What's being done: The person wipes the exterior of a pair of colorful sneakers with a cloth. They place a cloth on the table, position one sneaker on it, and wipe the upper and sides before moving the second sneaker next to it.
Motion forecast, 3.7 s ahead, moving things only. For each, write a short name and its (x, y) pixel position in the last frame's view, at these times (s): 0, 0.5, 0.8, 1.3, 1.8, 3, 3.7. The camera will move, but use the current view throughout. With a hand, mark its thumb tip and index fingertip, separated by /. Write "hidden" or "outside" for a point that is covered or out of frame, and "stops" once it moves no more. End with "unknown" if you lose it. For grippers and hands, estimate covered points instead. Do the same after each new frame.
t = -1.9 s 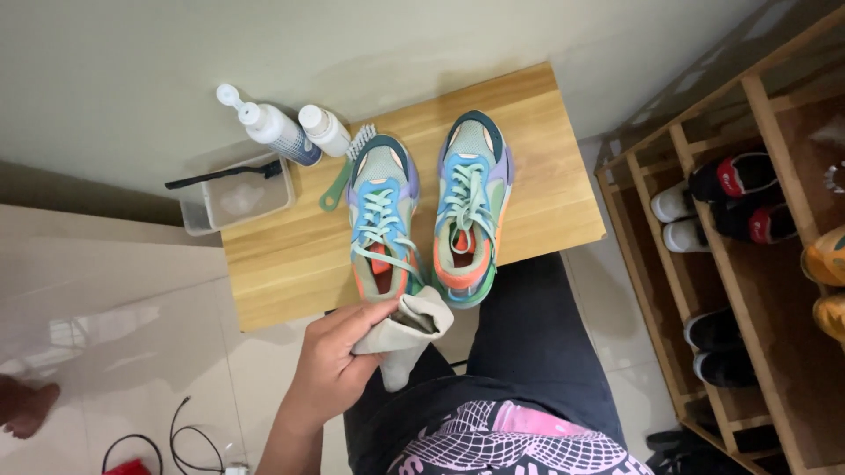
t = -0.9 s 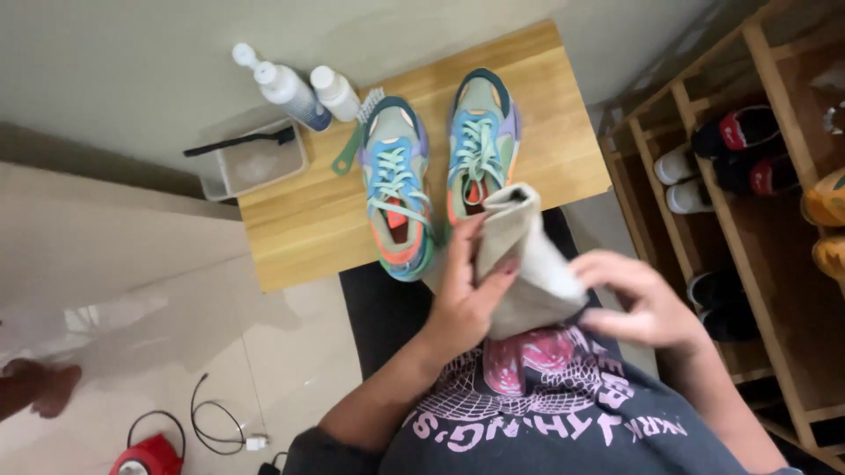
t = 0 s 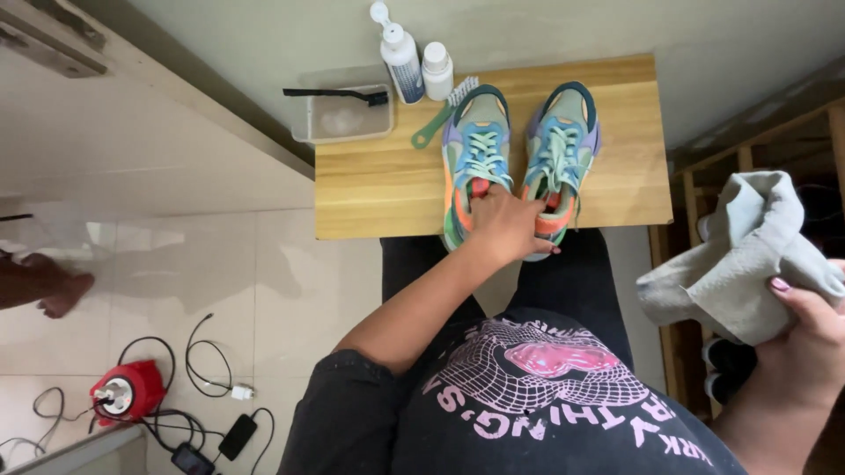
gray cleaning cloth: (742, 261) (748, 274) (723, 256) (674, 237) (637, 228) (655, 277) (697, 287)
colorful sneaker: (557, 165) (501, 226) (439, 223) (406, 225) (403, 225) (433, 260) (433, 260)
colorful sneaker: (478, 161) (461, 175) (409, 168) (385, 166) (371, 165) (374, 182) (374, 182)
left hand: (558, 250)/(534, 212) (434, 260)/(439, 238) (362, 238)/(368, 224) (320, 219)/(343, 211) (319, 226)/(327, 221) (657, 276)/(707, 226) (606, 261)/(621, 234)
right hand: (781, 278)/(808, 270) (789, 280)/(798, 250) (758, 266)/(797, 264) (681, 251)/(727, 247) (648, 253)/(680, 241) (731, 272)/(738, 219) (735, 261)/(757, 204)

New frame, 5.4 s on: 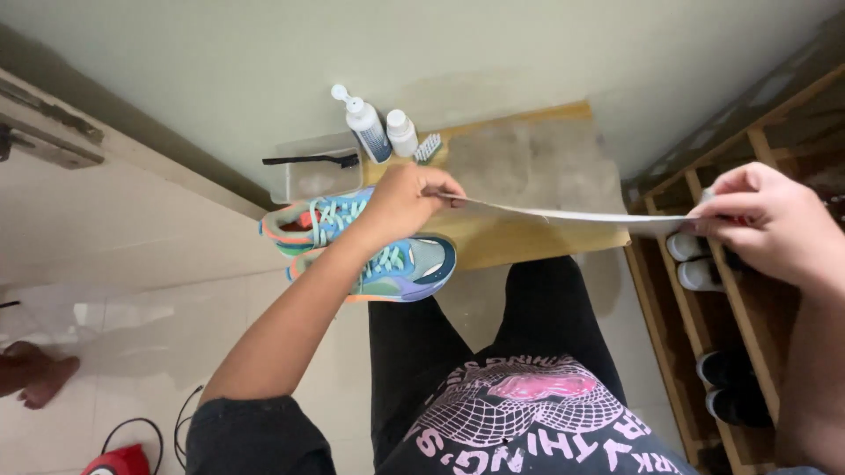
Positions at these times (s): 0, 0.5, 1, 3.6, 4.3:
gray cleaning cloth: (561, 211) (615, 169) (681, 118) (480, 195) (480, 195)
colorful sneaker: (389, 267) (389, 267) (389, 267) (394, 266) (520, 171)

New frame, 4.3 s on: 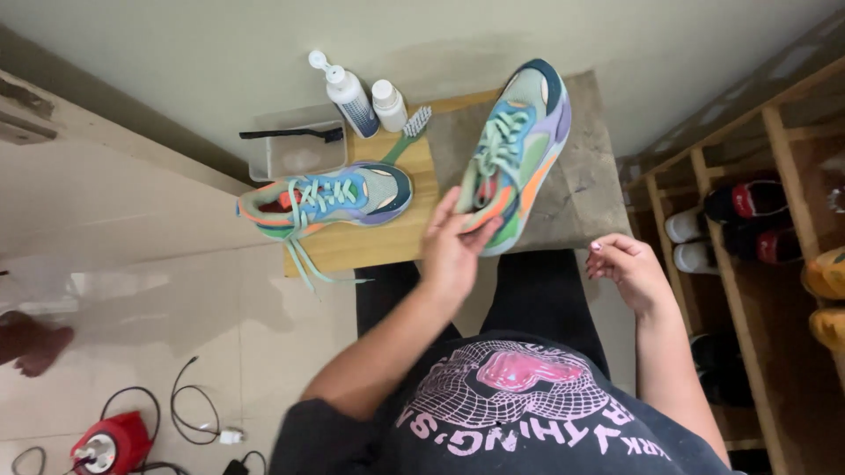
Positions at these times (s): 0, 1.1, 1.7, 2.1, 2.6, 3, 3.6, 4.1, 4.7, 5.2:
gray cleaning cloth: (561, 185) (561, 185) (561, 185) (561, 185) (561, 185) (457, 180) (452, 173) (481, 185) (481, 190) (546, 127)
colorful sneaker: (515, 152) (516, 172) (515, 177) (514, 175) (514, 175) (514, 175) (522, 180) (530, 186) stops
left hand: (472, 216)/(461, 191) (501, 252)/(504, 222) (473, 233)/(475, 211) (465, 238)/(470, 223) (452, 239)/(454, 224) (479, 256)/(466, 232) (473, 211)/(459, 190) (484, 137)/(478, 140) (478, 156)/(481, 140) (497, 171)/(498, 154)
right hand: (592, 249)/(589, 250) (544, 164)/(548, 144) (532, 182)/(533, 175) (549, 221)/(535, 189) (532, 208)/(532, 196) (515, 205)/(509, 200) (533, 243)/(542, 230) (573, 170)/(577, 164) (550, 160)/(543, 144) (554, 161)/(545, 147)

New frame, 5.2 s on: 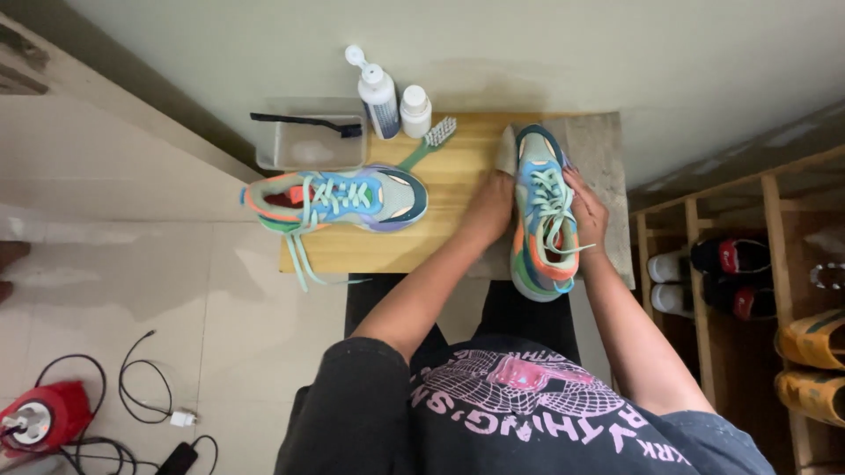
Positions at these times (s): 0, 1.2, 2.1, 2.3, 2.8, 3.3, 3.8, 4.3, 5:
gray cleaning cloth: (588, 165) (588, 160) (592, 158) (592, 157) (595, 158) (592, 163) (591, 160) (506, 190) (499, 194)
left hand: (510, 190)/(514, 172) (525, 219)/(523, 180) (506, 206)/(509, 190) (490, 215)/(503, 188) (497, 214)/(503, 203) (498, 238)/(497, 206) (495, 245)/(509, 217) (507, 275)/(513, 258) (501, 269)/(510, 254)
right hand: (569, 190)/(562, 174) (577, 187)/(571, 173) (573, 210)/(584, 178) (573, 205)/(584, 178) (575, 203)/(585, 176) (576, 204)/(585, 178) (577, 202)/(586, 176) (573, 206)/(583, 178) (571, 210)/(582, 178)

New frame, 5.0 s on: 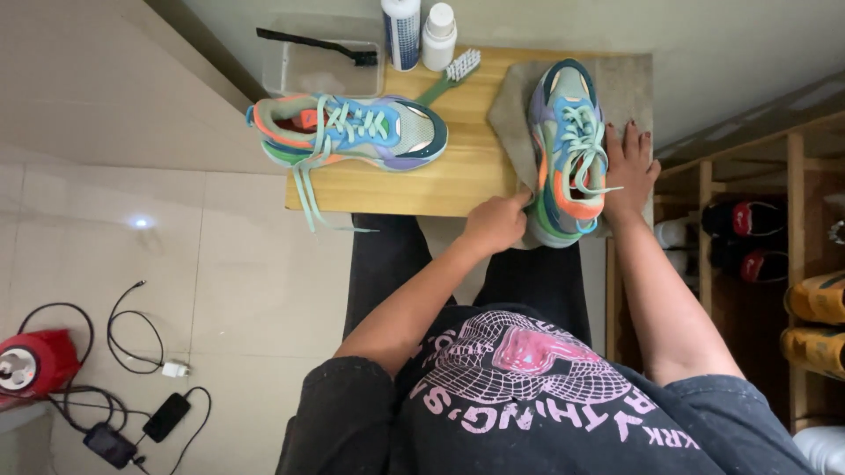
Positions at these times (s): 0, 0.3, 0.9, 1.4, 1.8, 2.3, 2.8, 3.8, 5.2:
gray cleaning cloth: (520, 139) (520, 136) (522, 138) (523, 137) (527, 137) (519, 145) (518, 145) (516, 141) (610, 143)
left hand: (521, 215)/(529, 201) (528, 208)/(538, 182) (515, 229)/(526, 215) (517, 225)/(532, 209) (530, 224)/(541, 200) (508, 231)/(498, 199) (521, 235)/(517, 244) (526, 227)/(544, 203) (614, 227)/(623, 186)
right hand: (593, 158)/(608, 125) (595, 157)/(609, 125) (597, 155)/(611, 124) (596, 156)/(612, 124) (596, 157)/(611, 125) (595, 157)/(610, 125) (597, 156)/(612, 127) (599, 150)/(611, 126) (659, 79)/(638, 112)

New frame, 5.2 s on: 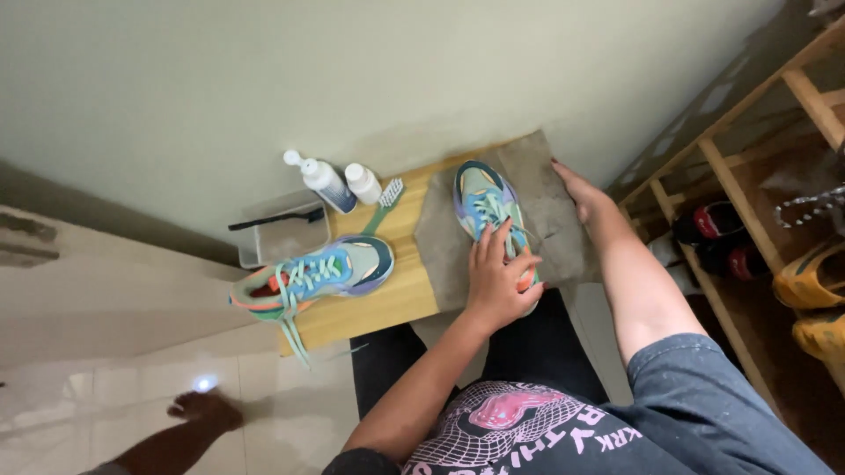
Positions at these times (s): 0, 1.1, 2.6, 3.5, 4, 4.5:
gray cleaning cloth: (535, 211) (522, 225) (514, 201) (532, 216) (519, 197) (516, 189)
left hand: (549, 289)/(539, 253) (525, 287)/(526, 277) stops
right hand: (543, 155)/(549, 178) (508, 189)/(487, 177) (530, 217)/(510, 201) (544, 191)/(533, 196) (541, 218)/(513, 202) (525, 209)/(502, 187)

